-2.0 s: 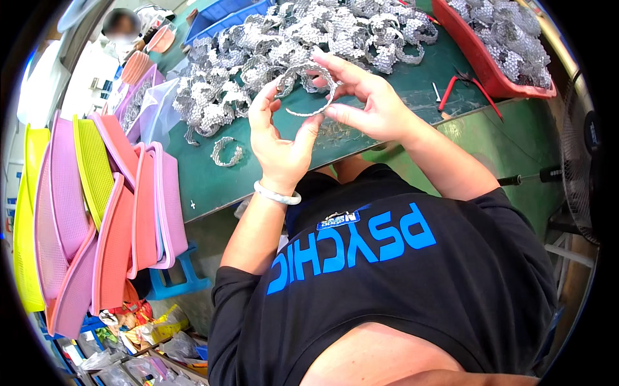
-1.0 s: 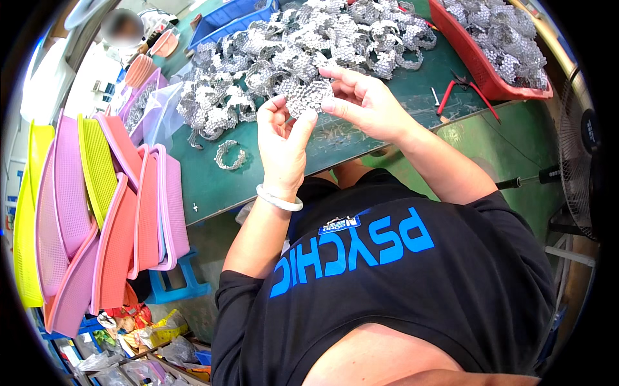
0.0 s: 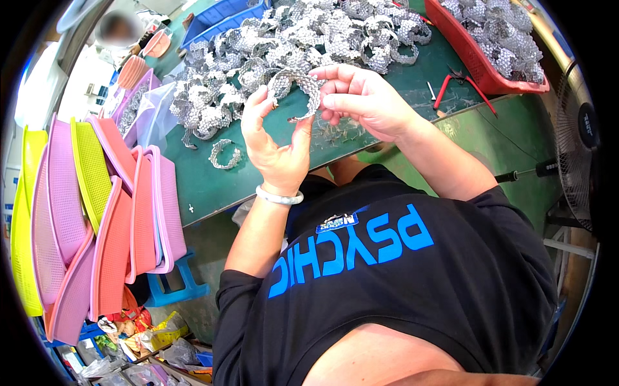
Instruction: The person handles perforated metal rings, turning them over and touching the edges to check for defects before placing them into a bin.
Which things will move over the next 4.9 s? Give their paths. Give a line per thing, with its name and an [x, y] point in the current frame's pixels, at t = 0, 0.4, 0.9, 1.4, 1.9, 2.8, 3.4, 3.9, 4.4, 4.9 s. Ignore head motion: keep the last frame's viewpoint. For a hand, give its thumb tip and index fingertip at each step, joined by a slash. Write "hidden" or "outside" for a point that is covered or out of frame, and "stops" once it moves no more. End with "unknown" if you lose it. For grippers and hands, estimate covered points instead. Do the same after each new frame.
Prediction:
perforated silver metal ring: [295, 94] [299, 100] [297, 103] [295, 104] [290, 109] [295, 102] [303, 113] [308, 116] [309, 116] [304, 115]
left hand: [308, 116]/[270, 101] [307, 120]/[282, 111] [303, 124]/[288, 120] [301, 125]/[283, 121] [300, 127]/[269, 133] [299, 123]/[272, 98] [289, 122]/[281, 101] [302, 123]/[288, 103] [301, 121]/[289, 101] [308, 128]/[283, 104]
right hand: [326, 98]/[311, 78] [324, 99]/[308, 79] [322, 102]/[306, 81] [321, 101]/[304, 82] [319, 104]/[300, 80] [326, 86]/[310, 49] [313, 95]/[280, 71] [321, 99]/[278, 77] [322, 108]/[282, 85] [322, 116]/[286, 90]

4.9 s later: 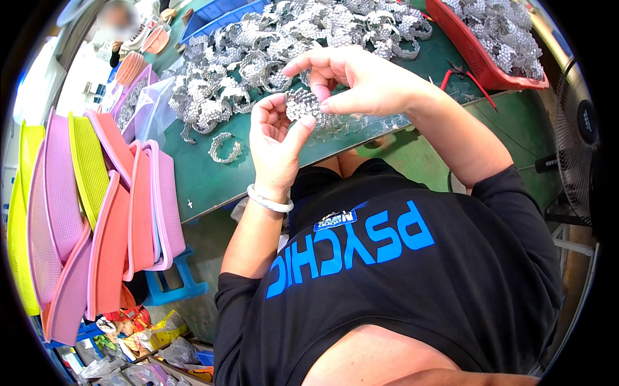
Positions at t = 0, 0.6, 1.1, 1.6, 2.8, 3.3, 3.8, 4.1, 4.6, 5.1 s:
perforated silver metal ring: [307, 106] [302, 101] [301, 97] [301, 101] [295, 104] [294, 105] [295, 102] [297, 102] [303, 96] [303, 92]
left hand: [311, 119]/[285, 96] [307, 118]/[274, 93] [286, 114]/[280, 89] [273, 113]/[287, 91] [268, 112]/[291, 95] [268, 113]/[282, 95] [271, 114]/[273, 95] [278, 113]/[274, 93] [297, 118]/[279, 86] [302, 118]/[276, 83]
right hand: [326, 107]/[289, 81] [332, 102]/[301, 61] [324, 110]/[306, 57] [319, 111]/[306, 56] [315, 110]/[301, 59] [315, 112]/[303, 61] [318, 109]/[304, 64] [317, 115]/[304, 66] [316, 115]/[306, 57] [318, 114]/[305, 54]

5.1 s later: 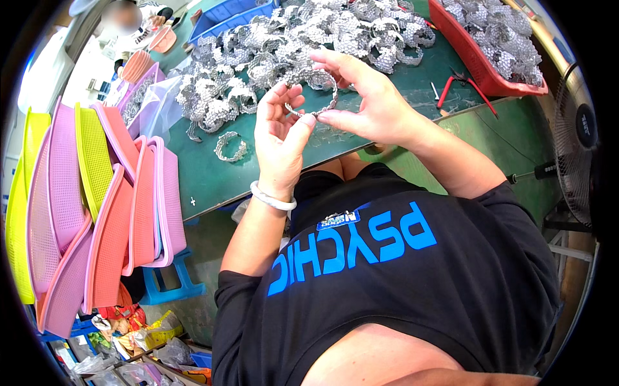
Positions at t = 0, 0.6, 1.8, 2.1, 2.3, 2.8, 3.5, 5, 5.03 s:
perforated silver metal ring: [311, 93] [315, 95] [323, 103] [324, 102] [324, 101] [321, 99] [439, 12] hidden hidden
left hand: [309, 118]/[285, 83] [309, 105]/[296, 89] [321, 103]/[309, 100] [319, 103]/[307, 99] [321, 102]/[308, 99] [320, 91]/[306, 99] [313, 98]/[311, 102] [236, 165]/[220, 145] [236, 164]/[221, 146]
right hand: [326, 114]/[316, 56] [328, 111]/[307, 51] [334, 112]/[314, 59] [334, 112]/[314, 58] [333, 112]/[314, 58] [333, 105]/[317, 61] [437, 28]/outside [376, 43]/[366, 19] [369, 51]/[358, 27]

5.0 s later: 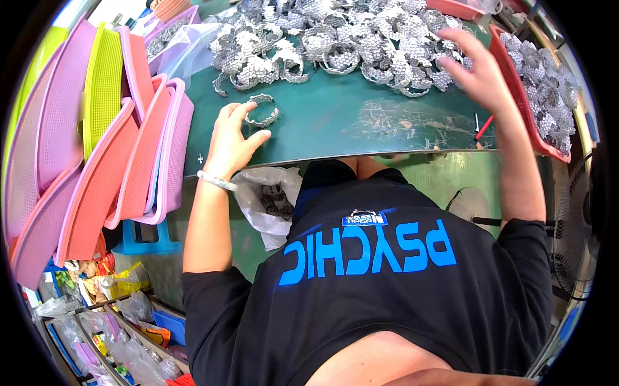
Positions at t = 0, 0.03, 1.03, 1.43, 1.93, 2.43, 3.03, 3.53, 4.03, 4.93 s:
perforated silver metal ring: [261, 110] [261, 110] [324, 96] [334, 94] [336, 92] [330, 88] [338, 84] [345, 89] [333, 84] [338, 80]
left hand: [260, 131]/[247, 105] [260, 131]/[249, 106] [308, 107]/[308, 104] [318, 103]/[320, 97] [342, 107]/[325, 74] [358, 103]/[323, 76] [363, 100]/[333, 65] [352, 102]/[333, 66] [361, 101]/[322, 69] [365, 108]/[322, 66]
right hand: [445, 59]/[443, 34] [436, 63]/[433, 38] [350, 109]/[343, 62] [357, 106]/[350, 62] [371, 96]/[354, 63] [377, 93]/[373, 61] [355, 105]/[371, 52] [381, 104]/[369, 55] [378, 92]/[366, 59] [372, 101]/[369, 55]

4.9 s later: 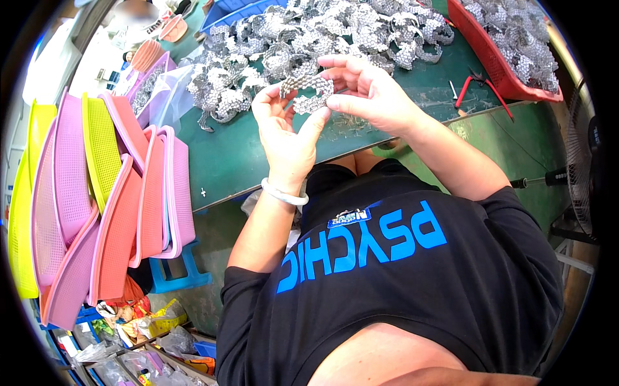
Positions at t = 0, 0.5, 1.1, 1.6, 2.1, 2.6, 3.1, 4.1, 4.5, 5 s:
perforated silver metal ring: [308, 90] [313, 89] [319, 90] [315, 96] [321, 97] [482, 11] hidden hidden hidden hidden
left hand: [327, 112]/[279, 85] [328, 115]/[285, 80] [329, 115]/[293, 81] [331, 108]/[295, 91] [336, 111]/[297, 95] [339, 127]/[323, 99] [319, 137]/[313, 115] [315, 145]/[311, 128] [309, 149]/[306, 131] [309, 151]/[303, 136]
right hand: [331, 104]/[317, 61] [331, 107]/[325, 57] [334, 107]/[330, 56] [333, 97]/[326, 64] [340, 97]/[326, 68] [481, 29]/[493, 0] unknown

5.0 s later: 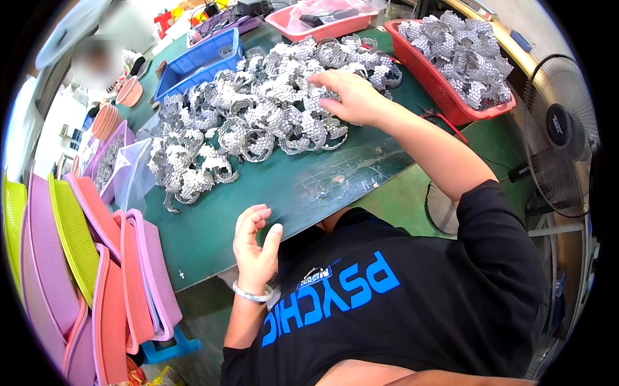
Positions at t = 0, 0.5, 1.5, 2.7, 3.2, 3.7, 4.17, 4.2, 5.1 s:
perforated silver metal ring: [320, 99] [293, 70] [271, 162] [268, 173] [269, 172] [267, 169] stops
left hand: [277, 227]/[268, 212] [277, 221]/[268, 205] [260, 181]/[269, 177] [279, 190]/[281, 180] [269, 187]/[276, 179] [243, 184]/[258, 180] [246, 182]/[246, 177] [246, 182]/[246, 177] [250, 185]/[246, 174]
right hand: [322, 99]/[312, 77] [307, 74]/[299, 58] [294, 148]/[275, 132] [293, 186]/[262, 139] [291, 180]/[266, 136] [289, 179]/[267, 138] [282, 178]/[271, 134] [282, 178]/[271, 133] [285, 182]/[274, 134]

